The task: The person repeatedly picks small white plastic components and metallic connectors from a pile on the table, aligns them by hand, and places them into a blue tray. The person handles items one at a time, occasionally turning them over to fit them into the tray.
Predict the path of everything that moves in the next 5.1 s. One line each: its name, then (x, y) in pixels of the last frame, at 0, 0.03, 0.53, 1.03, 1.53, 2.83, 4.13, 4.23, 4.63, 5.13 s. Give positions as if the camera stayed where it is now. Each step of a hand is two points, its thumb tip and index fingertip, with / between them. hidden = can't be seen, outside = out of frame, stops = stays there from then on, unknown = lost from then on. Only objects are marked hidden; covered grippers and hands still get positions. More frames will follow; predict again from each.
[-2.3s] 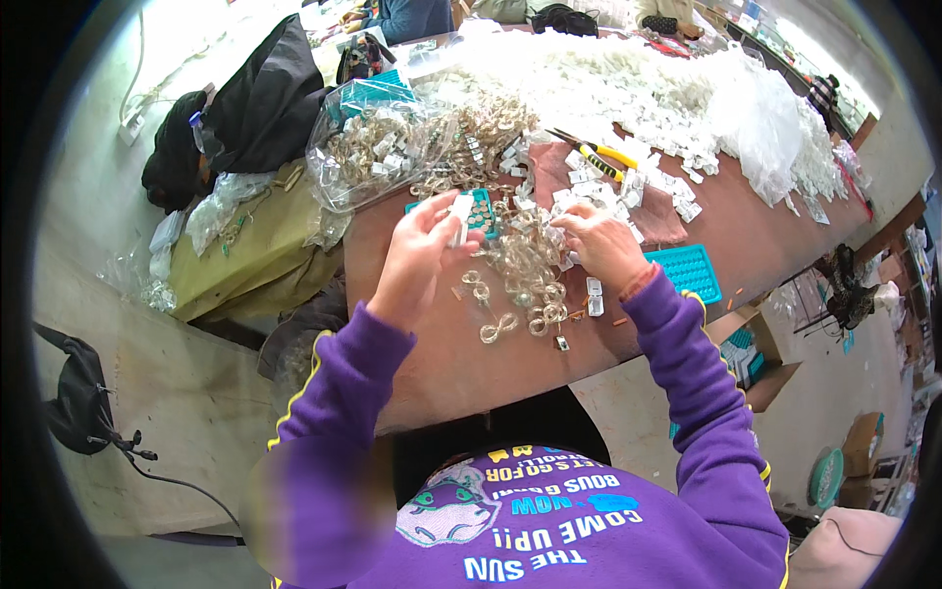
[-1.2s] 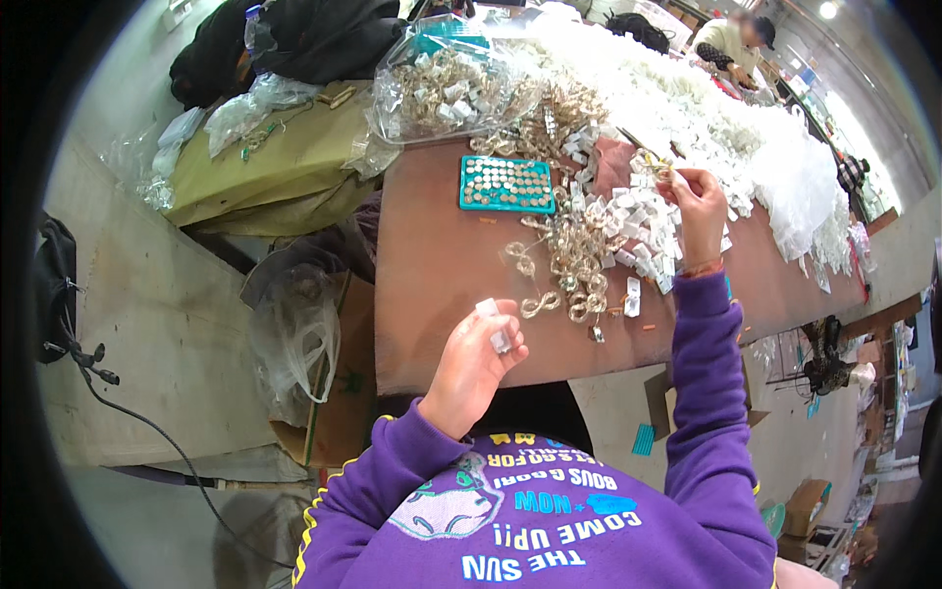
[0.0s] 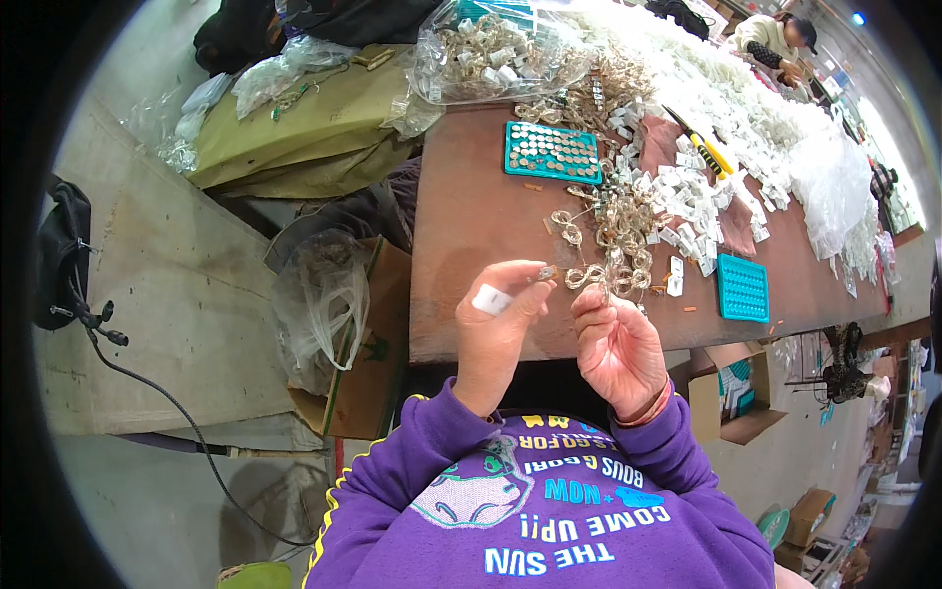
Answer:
white plastic battery case: (492, 300) (487, 301) (499, 316) (496, 289) (508, 289) (549, 266) (561, 264) (559, 263) (556, 261) (535, 236)
coiled wire with metal connector: (606, 297) (606, 298) (590, 323) (601, 343) (607, 313) (588, 333) (604, 321) (598, 324) (601, 315) (557, 292)
left hand: (547, 291)/(536, 262) (542, 290)/(534, 263) (540, 294)/(547, 276) (553, 290)/(557, 272) (562, 291)/(562, 287) (554, 293)/(552, 272) (565, 286)/(556, 274) (562, 284)/(553, 272) (556, 280)/(546, 271) (520, 240)/(527, 238)
right hand: (616, 299)/(595, 286) (615, 297)/(595, 286) (587, 298)/(586, 277) (581, 308)/(572, 303) (580, 300)/(580, 281) (576, 293)/(569, 292) (584, 300)/(589, 295) (580, 306)/(589, 299) (578, 307)/(580, 300) (616, 209)/(615, 199)

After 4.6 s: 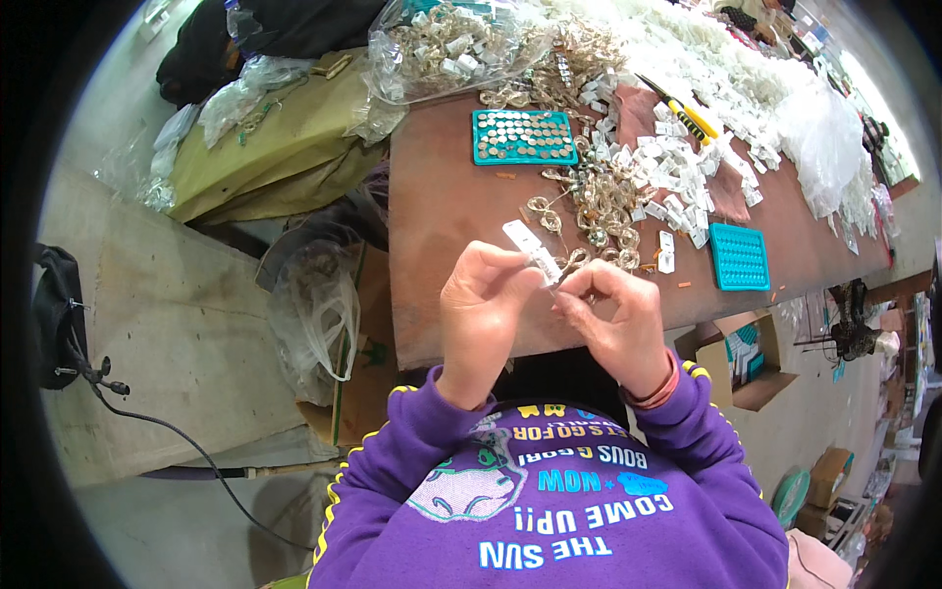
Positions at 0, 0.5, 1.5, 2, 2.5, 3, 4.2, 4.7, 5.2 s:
white plastic battery case: (533, 253) (509, 229) (525, 229) (524, 227) (525, 224) (525, 223) (540, 230) stops
coiled wire with metal connector: (586, 305) (539, 284) (546, 292) (548, 289) (549, 287) (550, 288) (555, 298) stops
silver button battery: hidden hidden hidden hidden hidden (566, 124) (536, 236) stops
left hand: (534, 274)/(523, 265) (494, 236)/(502, 232) (507, 237)/(517, 231) (509, 236)/(516, 231) (509, 237)/(516, 227) (510, 236)/(516, 228) (525, 243)/(530, 235) stops
right hand: (561, 299)/(563, 291) (592, 190)/(591, 179) (575, 151)/(575, 145) (578, 116)/(572, 110) (567, 128)/(565, 119) (565, 123)/(562, 117) (557, 244)/(542, 231) (552, 245)/(538, 230) (550, 252)/(537, 236)

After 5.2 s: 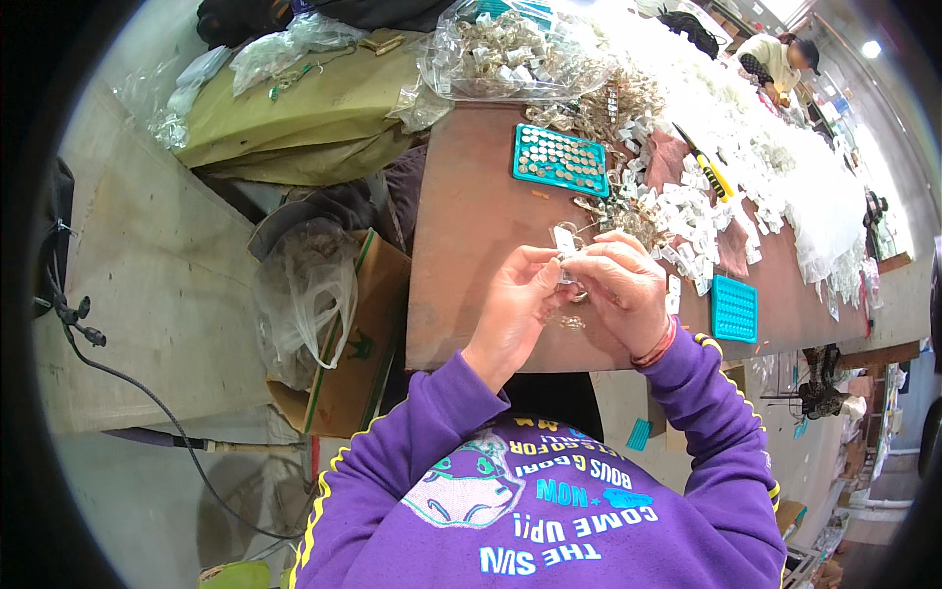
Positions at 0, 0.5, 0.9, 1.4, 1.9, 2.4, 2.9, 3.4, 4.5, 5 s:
white plastic battery case: (567, 255) (563, 251) (560, 249) (571, 258) (559, 254) (589, 279) (574, 297) (529, 266) (524, 273) (543, 272)
coiled wire with metal connector: (573, 321) (571, 318) (572, 316) (572, 328) (572, 322) (583, 347) (575, 348) (545, 318) (536, 328) (547, 333)
silver button battery: (566, 260) (564, 260) (562, 259) (569, 269) (578, 280) (587, 292) hidden hidden hidden hidden
silver button battery: hidden (596, 161) (605, 158) (574, 266) (581, 274) (587, 283) hidden hidden hidden hidden
left hand: (549, 262)/(555, 255) (548, 258)/(553, 252) (548, 259)/(551, 252) (558, 267)/(561, 262) (548, 267)/(552, 258) (568, 280)/(584, 268) (551, 285)/(578, 278) (507, 261)/(518, 249) (501, 268)/(516, 253) (524, 265)/(538, 254)
right hand: (577, 277)/(571, 260) (601, 163)/(599, 157) (610, 171)/(610, 165) (584, 271)/(583, 261) (572, 289)/(565, 258) (585, 286)/(584, 255) (579, 317)/(580, 289) (630, 280)/(628, 262) (585, 280)/(584, 268) (575, 289)/(572, 283)

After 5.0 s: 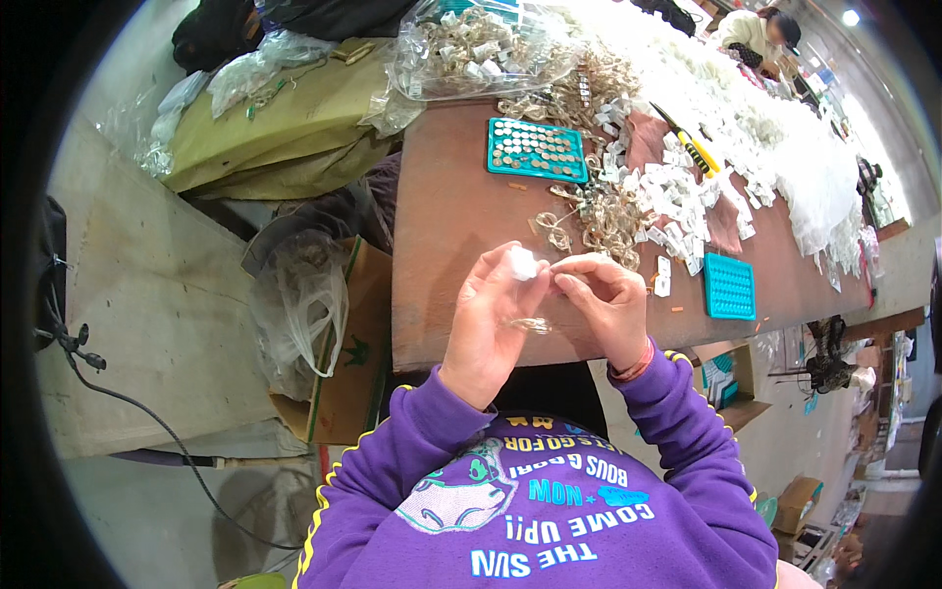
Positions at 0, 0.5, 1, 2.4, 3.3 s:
white plastic battery case: (523, 264) (544, 276) (545, 279) hidden hidden
coiled wire with metal connector: (553, 231) (553, 231) (553, 231) (553, 231) (529, 226)
left hand: (502, 258)/(516, 246) (523, 262)/(542, 255) (527, 268)/(545, 259) (537, 118)/(543, 58) (524, 216)/(506, 217)
right hand: (557, 278)/(554, 273) (569, 267)/(569, 267) (558, 280)/(564, 270) (631, 310)/(628, 304) (658, 288)/(671, 272)

